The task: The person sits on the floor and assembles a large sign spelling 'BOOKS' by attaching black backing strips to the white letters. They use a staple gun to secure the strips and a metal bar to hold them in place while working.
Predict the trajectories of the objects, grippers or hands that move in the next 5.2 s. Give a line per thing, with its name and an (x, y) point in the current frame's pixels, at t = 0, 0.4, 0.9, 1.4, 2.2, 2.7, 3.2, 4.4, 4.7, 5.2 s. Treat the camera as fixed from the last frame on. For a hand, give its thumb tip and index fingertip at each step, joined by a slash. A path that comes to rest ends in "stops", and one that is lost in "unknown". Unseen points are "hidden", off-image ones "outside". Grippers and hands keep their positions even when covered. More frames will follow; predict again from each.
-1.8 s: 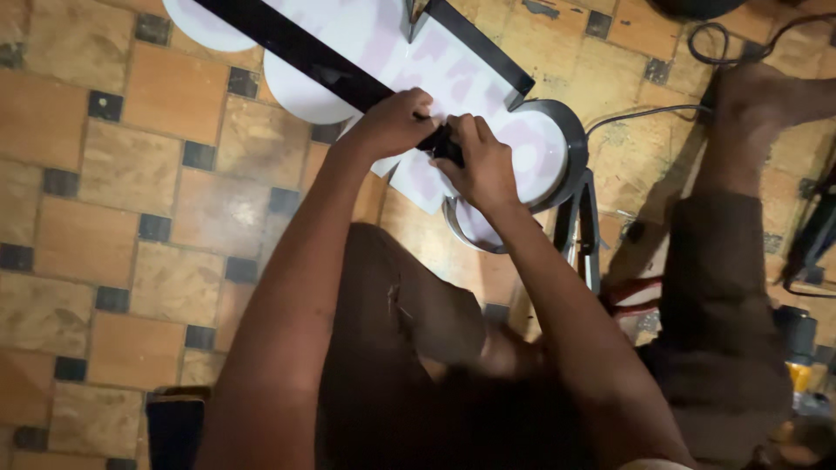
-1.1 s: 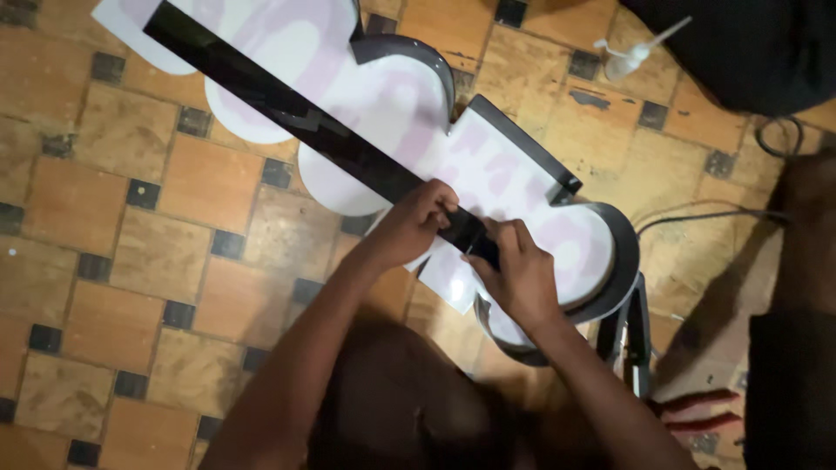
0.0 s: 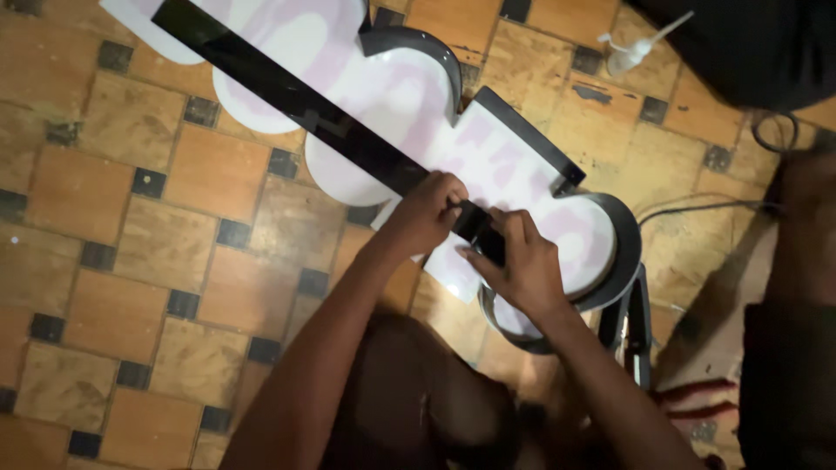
long black plastic strip: (327, 123) (326, 124) (325, 124) (328, 128) (326, 131) (326, 147) stops
left hand: (456, 210)/(461, 196) (461, 220)/(474, 201) (476, 214)/(470, 194) (489, 228)/(469, 190) (496, 231)/(473, 186) outside outside (540, 443)/(537, 433) (535, 451)/(536, 435) (397, 228)/(431, 192)

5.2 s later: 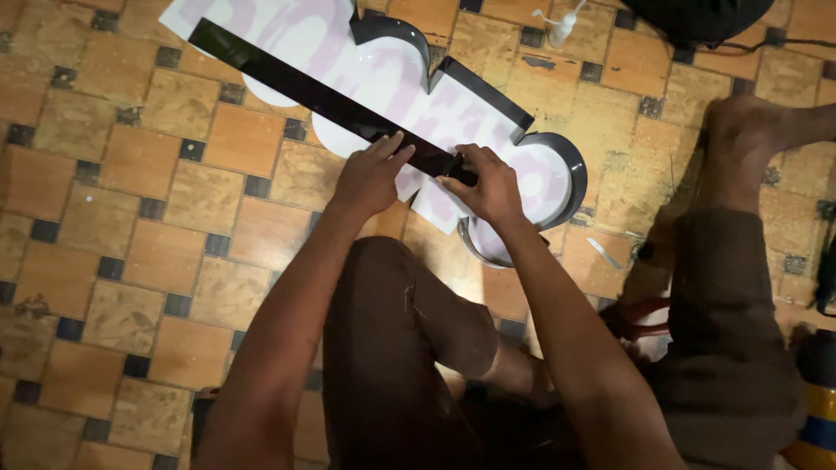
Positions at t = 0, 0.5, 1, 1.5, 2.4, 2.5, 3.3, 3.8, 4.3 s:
long black plastic strip: (330, 104) (331, 102) (331, 107) (335, 104) (344, 180) (341, 173) stops
white sign with pink letters: (372, 94) (372, 94) (372, 94) (376, 98) (410, 133) stops
left hand: (390, 175)/(414, 141) (394, 180)/(421, 148) (402, 209)/(399, 189) (481, 257)/(470, 217) (415, 216)/(421, 214) (421, 210)/(426, 211) (405, 205)/(414, 201) stops
right hand: (438, 182)/(458, 148) (438, 182)/(458, 146) (432, 177)/(455, 144) (440, 173)/(460, 138) (484, 213)/(485, 194) (498, 217)/(500, 183) (528, 267)/(529, 258) stops

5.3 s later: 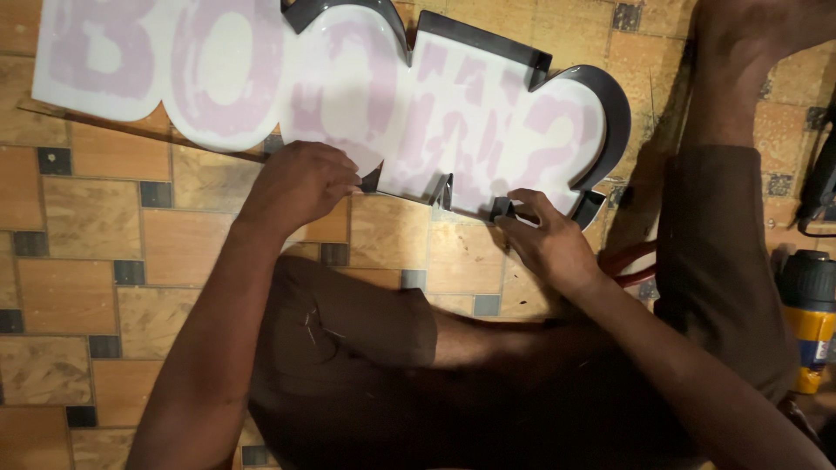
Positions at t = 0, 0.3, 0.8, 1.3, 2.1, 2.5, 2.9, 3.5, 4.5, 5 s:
long black plastic strip: (261, 161) (260, 158) (254, 155) (253, 152) (306, 217) (306, 217) (306, 217) (301, 172) (264, 159) (274, 161)
small glue bottle with long nozzle: outside outside outside outside (623, 116) (616, 122) (612, 19) outside stops
left hand: (355, 186)/(351, 184) (350, 184)/(351, 182) (354, 195)/(356, 164) (357, 152)/(345, 141) outside outside (399, 214)/(376, 231) (318, 138)/(304, 118) (368, 194)/(369, 183) (370, 191)/(372, 181)
right hand: (502, 233)/(498, 222) (493, 238)/(496, 213) outside outside (612, 135)/(615, 109) (607, 140)/(609, 114) (594, 39)/(614, 17) outside (410, 205)/(408, 194) (418, 203)/(423, 199)

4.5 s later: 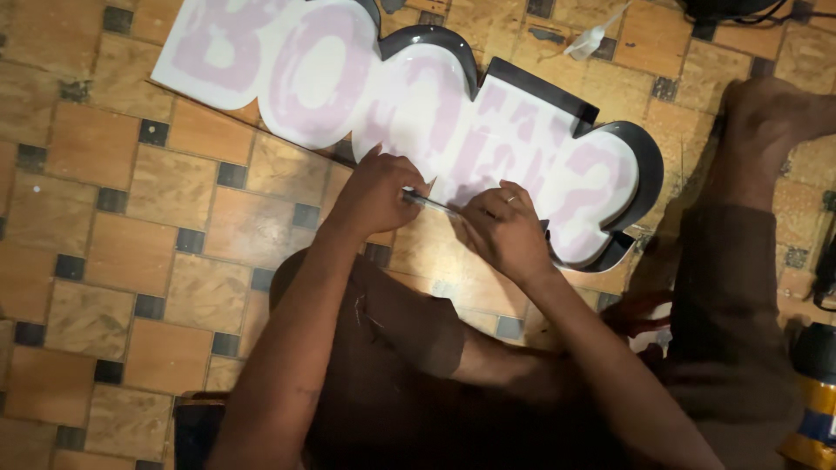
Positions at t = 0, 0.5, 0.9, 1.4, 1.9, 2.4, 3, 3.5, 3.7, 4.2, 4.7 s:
long black plastic strip: (337, 159) (342, 163) (344, 163) (349, 172) (340, 164) (333, 162) (343, 168) stops
slim black corded hair straightener: hidden hidden hidden hidden hidden hidden hidden outside outside outside (798, 4)
left hand: (417, 206)/(420, 196) (418, 205)/(421, 197) (414, 198)/(416, 201) (410, 200)/(412, 197) (413, 201)/(416, 193) (402, 199)/(405, 195) (402, 198)/(412, 191) (410, 197)/(410, 196) (406, 197)/(408, 197) (409, 197)/(411, 196) (420, 192)/(414, 197)
right hand: (458, 219)/(458, 209) (464, 220)/(469, 218) (462, 222)/(468, 217) (714, 233)/(734, 212) outside outside outside outside outside outside outside

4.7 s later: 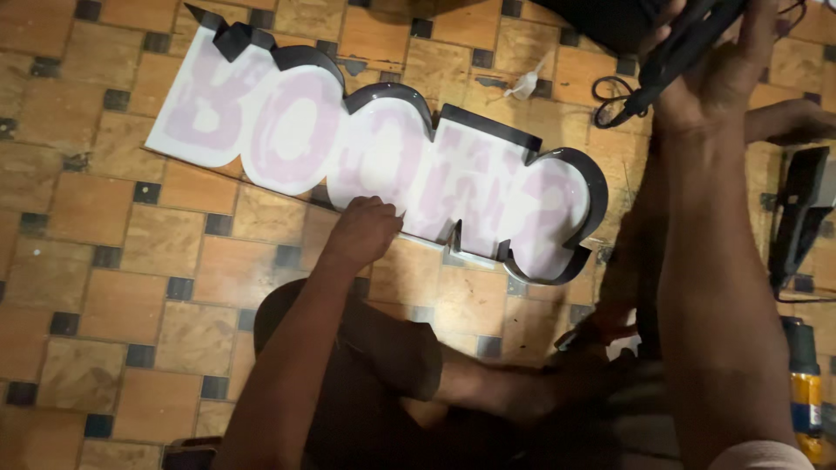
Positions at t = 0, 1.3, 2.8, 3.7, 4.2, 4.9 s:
long black plastic strip: (324, 206) (321, 206) (313, 209) (296, 202) stops
slim black corded hair straightener: (692, 39) (545, 185) (509, 223) (445, 225) (435, 225) (425, 228)
left hand: (398, 226)/(394, 231) (390, 231)/(396, 230) (443, 260)/(447, 219) (386, 226)/(394, 222) (385, 221)/(395, 220) (386, 216)/(396, 219)
right hand: (759, 7)/(714, 18) (567, 224)/(563, 163) (514, 241)/(542, 194) (420, 249)/(428, 211) (412, 246)/(426, 213) (404, 246)/(414, 214)

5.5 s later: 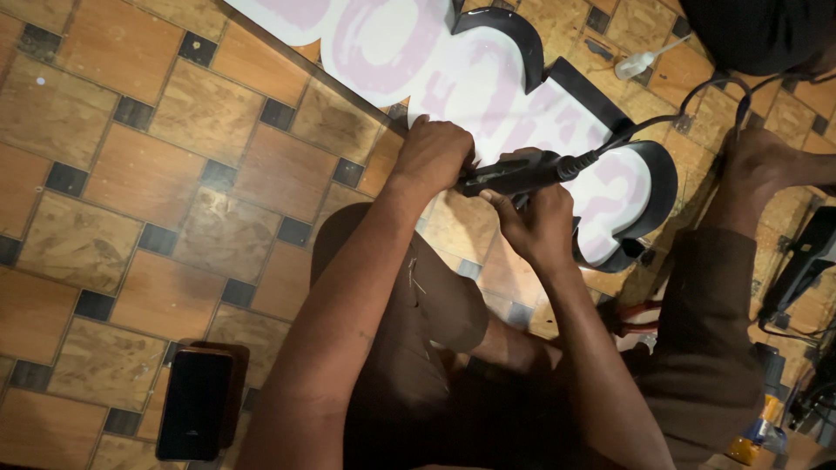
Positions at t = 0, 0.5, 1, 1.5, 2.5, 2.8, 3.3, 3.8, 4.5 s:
long black plastic strip: (385, 120) (384, 120) (383, 120) (388, 124) (393, 135) (392, 142) (385, 149) (378, 153) (377, 154)
slim black corded hair straightener: (516, 175) (515, 175) (516, 174) (517, 173) (514, 146) (514, 133) (523, 130) (541, 131) (525, 127)
left hand: (457, 159)/(462, 163) (449, 158)/(458, 165) (455, 200)/(477, 168) (462, 191)/(477, 172) (458, 211)/(461, 180) (454, 216)/(449, 184) (456, 226)/(455, 178) stops
right hand: (482, 193)/(508, 162) (485, 192)/(509, 163) (486, 191)/(508, 161) (490, 192)/(505, 167) (602, 223)/(624, 202) (551, 221)/(563, 203) (491, 179)/(502, 149) (501, 179)/(512, 154) (490, 180)/(504, 146)

